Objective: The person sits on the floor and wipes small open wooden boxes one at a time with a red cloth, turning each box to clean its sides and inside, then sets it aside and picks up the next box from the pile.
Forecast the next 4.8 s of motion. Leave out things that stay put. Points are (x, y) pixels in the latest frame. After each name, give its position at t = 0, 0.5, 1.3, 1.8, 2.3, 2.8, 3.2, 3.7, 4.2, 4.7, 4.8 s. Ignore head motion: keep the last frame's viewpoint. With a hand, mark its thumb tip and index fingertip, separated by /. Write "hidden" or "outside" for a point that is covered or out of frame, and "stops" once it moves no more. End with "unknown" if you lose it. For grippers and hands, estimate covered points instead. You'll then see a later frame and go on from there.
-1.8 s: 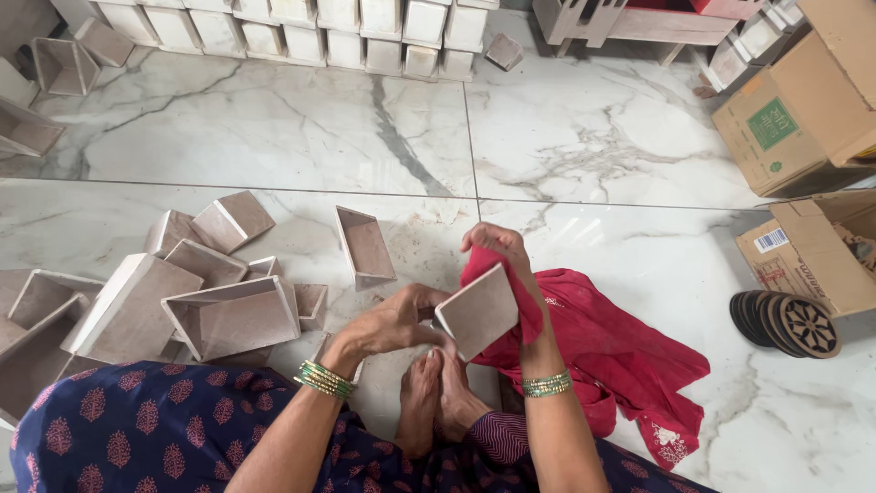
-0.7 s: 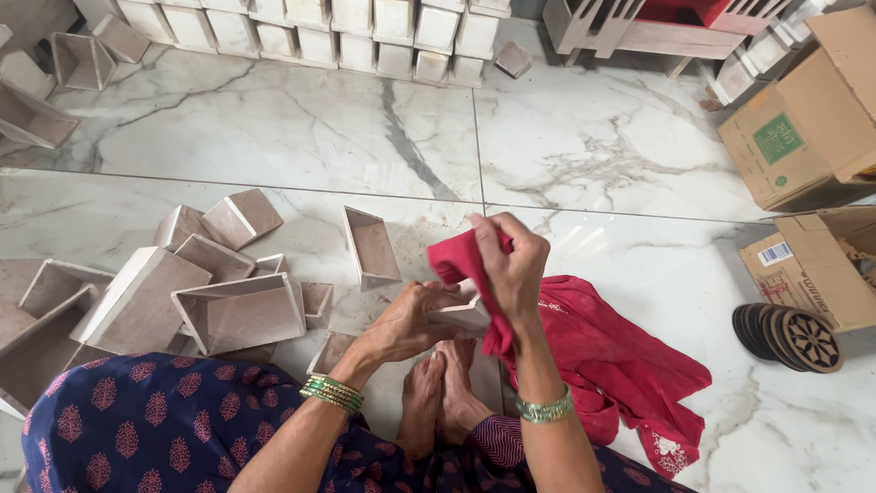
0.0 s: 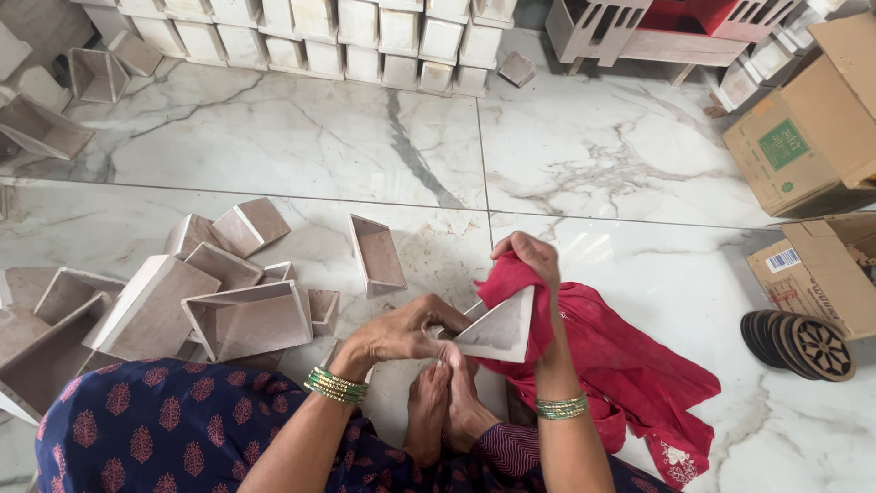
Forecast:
red cloth: (517, 283) (486, 288) (532, 280) (466, 243) (481, 254) (475, 254) (478, 244) (453, 276) (468, 254) (473, 260) (481, 260)
small wooden box: (495, 329) (480, 326) (472, 281) (443, 291) (442, 280) (459, 306) (455, 298) (407, 273) (444, 301) (450, 308) (461, 319)
left hand: (466, 363)/(467, 321) (486, 343)/(474, 332) (439, 270)/(449, 269) (408, 267)/(420, 262) (414, 252)/(424, 268) (453, 276)/(442, 302) (446, 269)/(447, 287) (365, 244)/(388, 246) (415, 256)/(439, 264) (424, 266)/(444, 277) (436, 269)/(455, 281)
right hand: (518, 234)/(496, 256) (474, 239)/(476, 248) (574, 219)/(555, 242) (481, 236)/(482, 237) (507, 228)/(505, 228) (486, 235)/(487, 237) (503, 225)/(500, 225) (457, 251)/(454, 265) (481, 240)/(475, 257) (486, 238)/(479, 258) (495, 235)/(487, 255)

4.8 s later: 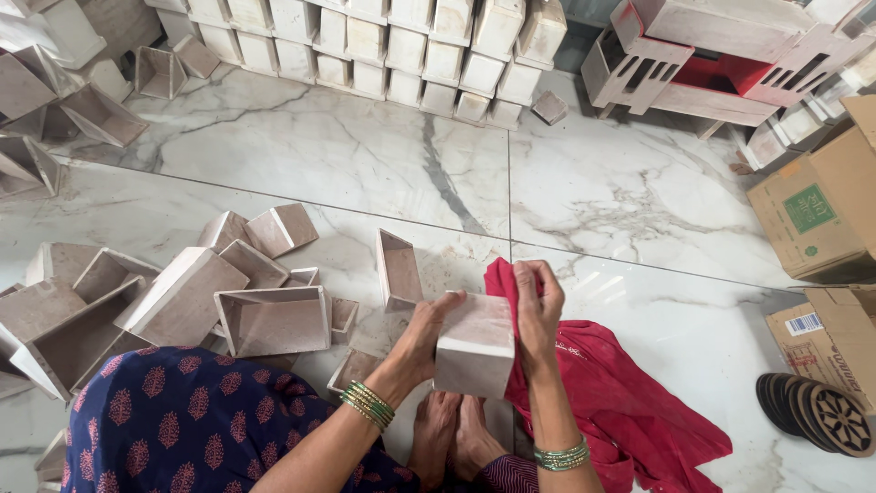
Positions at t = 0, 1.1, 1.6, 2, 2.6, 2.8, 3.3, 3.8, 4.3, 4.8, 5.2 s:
red cloth: (502, 288) (483, 318) (490, 338) (455, 306) (500, 285) (526, 303) (519, 303) (477, 335) (434, 305) (426, 304) (462, 313)
small wooden box: (475, 344) (444, 307) (437, 279) (431, 278) (473, 324) (488, 322) (471, 311) (426, 274) (423, 260) (453, 271) (460, 268)
left hand: (456, 292)/(472, 306) (414, 270)/(432, 277) (410, 240)/(418, 261) (419, 262)/(435, 262) (481, 356)/(477, 285) (483, 354)/(484, 276) (464, 324)/(454, 252) (416, 254)/(410, 228) (402, 246)/(399, 234) (418, 254)/(431, 249) (448, 263)/(455, 257)
right hand: (518, 265)/(508, 284) (491, 275)/(483, 291) (465, 318)/(470, 281) (453, 331)/(444, 297) (497, 266)/(511, 260) (538, 252)/(545, 254) (538, 252)/(548, 247) (473, 298)/(473, 282) (434, 314)/(431, 294) (421, 315)/(420, 294) (471, 282)/(475, 271)

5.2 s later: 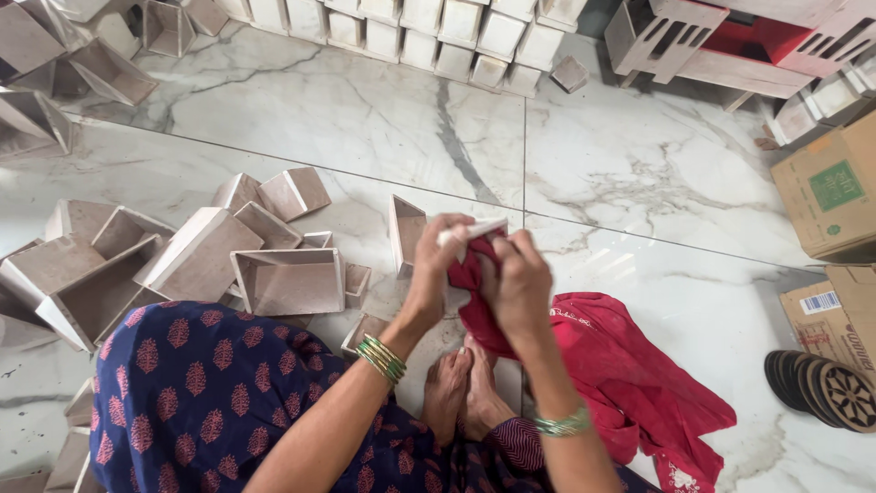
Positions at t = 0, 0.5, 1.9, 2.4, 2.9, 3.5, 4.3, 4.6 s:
red cloth: (475, 281) (478, 289) (466, 321) (464, 323) (460, 297) (469, 290) (468, 281) (501, 306)
small wooden box: (474, 236) (474, 228) (472, 242) (471, 244) (462, 230) (473, 235) (437, 251) (455, 276)
left hand: (463, 230)/(469, 225) (455, 223)/(467, 220) (457, 236)/(465, 227) (463, 249)/(466, 226) (445, 224)/(452, 218) (460, 228)/(463, 223) (401, 215)/(443, 222) (456, 231)/(461, 252)
right hand: (485, 249)/(489, 239) (477, 264)/(475, 245) (454, 264)/(454, 255) (453, 273)/(457, 263) (470, 254)/(475, 242) (481, 260)/(483, 243) (459, 285)/(463, 245) (489, 289)/(490, 259)

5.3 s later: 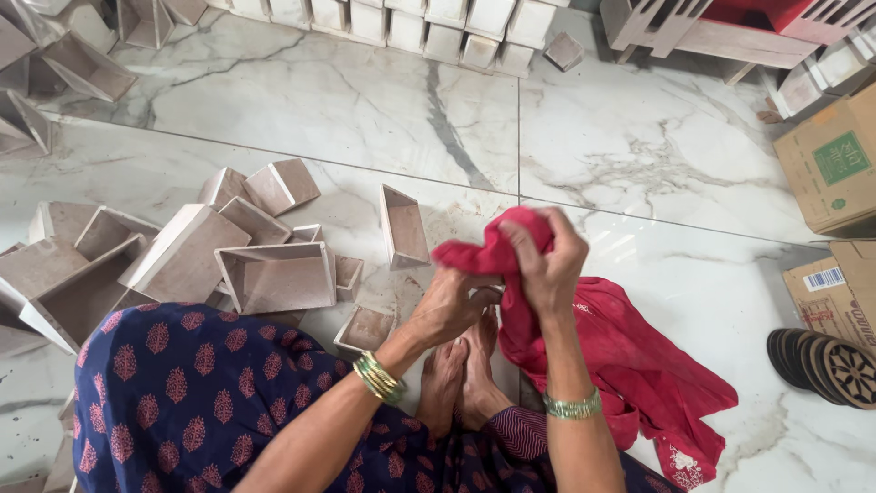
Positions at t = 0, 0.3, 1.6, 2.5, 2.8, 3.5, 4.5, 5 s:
red cloth: (504, 260) (482, 252) (534, 274) (527, 238) (520, 237) (459, 233) (472, 299) (487, 287)
small wooden box: (486, 290) hidden hidden (512, 254) (451, 236) hidden hidden (447, 314)
left hand: (498, 297)/(505, 287) (487, 292)/(497, 277) (511, 315)/(526, 301) (483, 251)/(496, 247) (419, 218)/(436, 213) (437, 237)/(445, 218) (439, 288)/(436, 282) (397, 269)/(395, 275)
right hand: (514, 219)/(531, 218) (488, 230)/(513, 228) (558, 203)/(556, 206) (553, 210)/(571, 197) (545, 229)/(566, 221) (468, 248)/(486, 244) (475, 269)/(488, 263) (495, 255)/(509, 242)

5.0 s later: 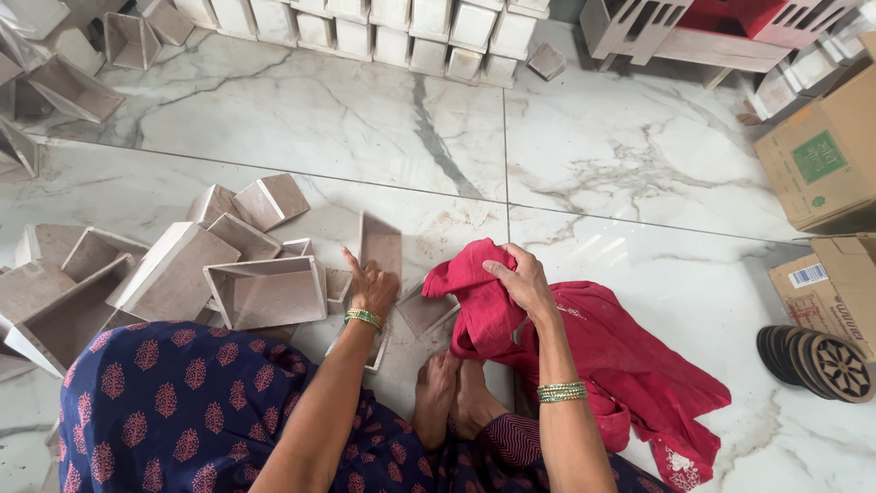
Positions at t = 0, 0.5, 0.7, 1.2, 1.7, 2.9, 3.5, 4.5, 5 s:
red cloth: (479, 294) (495, 246) (459, 246) (450, 239) (468, 244) (460, 254) (470, 248) (448, 255) (488, 231)
long wooden box: (379, 251) (439, 235) (447, 261) (436, 274) (446, 269) (418, 306) (428, 279) (471, 271) (465, 284)
left hand: (389, 280)/(388, 286) (423, 199)/(431, 209) (420, 221)/(430, 253) (416, 232)/(423, 245) (421, 228)/(404, 268) (430, 249)/(430, 235) (374, 219)/(388, 245) (418, 242)/(435, 276) (426, 242)/(417, 284)
right hand: (486, 263)/(499, 250) (516, 219)/(529, 195) (475, 244)/(482, 222) (477, 235)/(480, 225) (488, 223)/(494, 220) (481, 229)/(491, 237) (496, 231)/(488, 246) (451, 246)/(467, 242) (481, 234)/(492, 233)

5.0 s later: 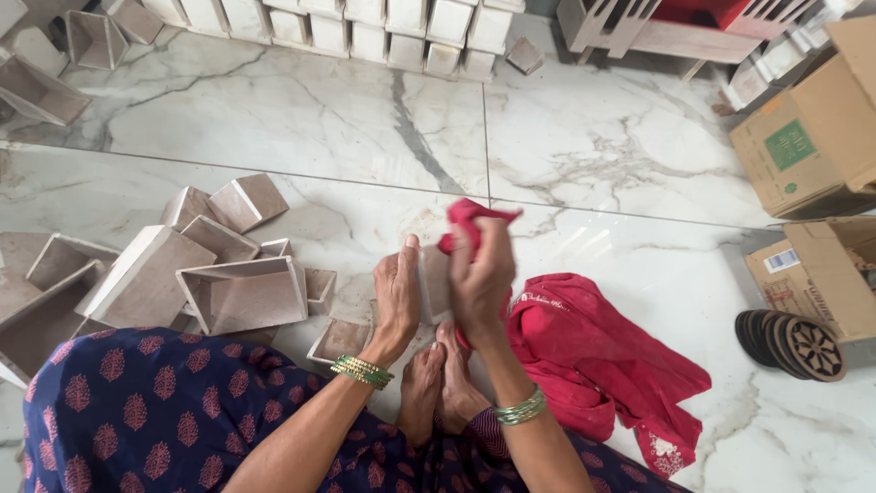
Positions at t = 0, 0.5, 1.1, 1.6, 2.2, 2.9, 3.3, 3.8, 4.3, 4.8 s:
red cloth: (468, 226) (481, 262) (418, 260) (422, 260) (439, 248) (508, 310) (507, 266) (506, 264) (507, 264) (441, 250)
long wooden box: (437, 278) (383, 223) (445, 245) (448, 253) (429, 263) (452, 273) (450, 285) (452, 285) (449, 263) (411, 261)
left hand: (407, 239)/(400, 282) (341, 197)/(346, 246) (369, 234)/(386, 243) (389, 234)/(395, 274) (378, 233)/(388, 267) (399, 226)/(405, 216) (464, 294)/(438, 262) (464, 305)/(440, 282) (452, 267)/(433, 256) (377, 213)/(391, 220)
right hand: (461, 229)/(473, 228) (502, 233)/(536, 216) (414, 252)/(412, 224) (419, 248)/(420, 228) (443, 241)/(436, 220) (498, 217)/(484, 225) (526, 199)/(518, 198) (518, 204)/(516, 203) (529, 204)/(531, 197) (422, 253)/(433, 230)

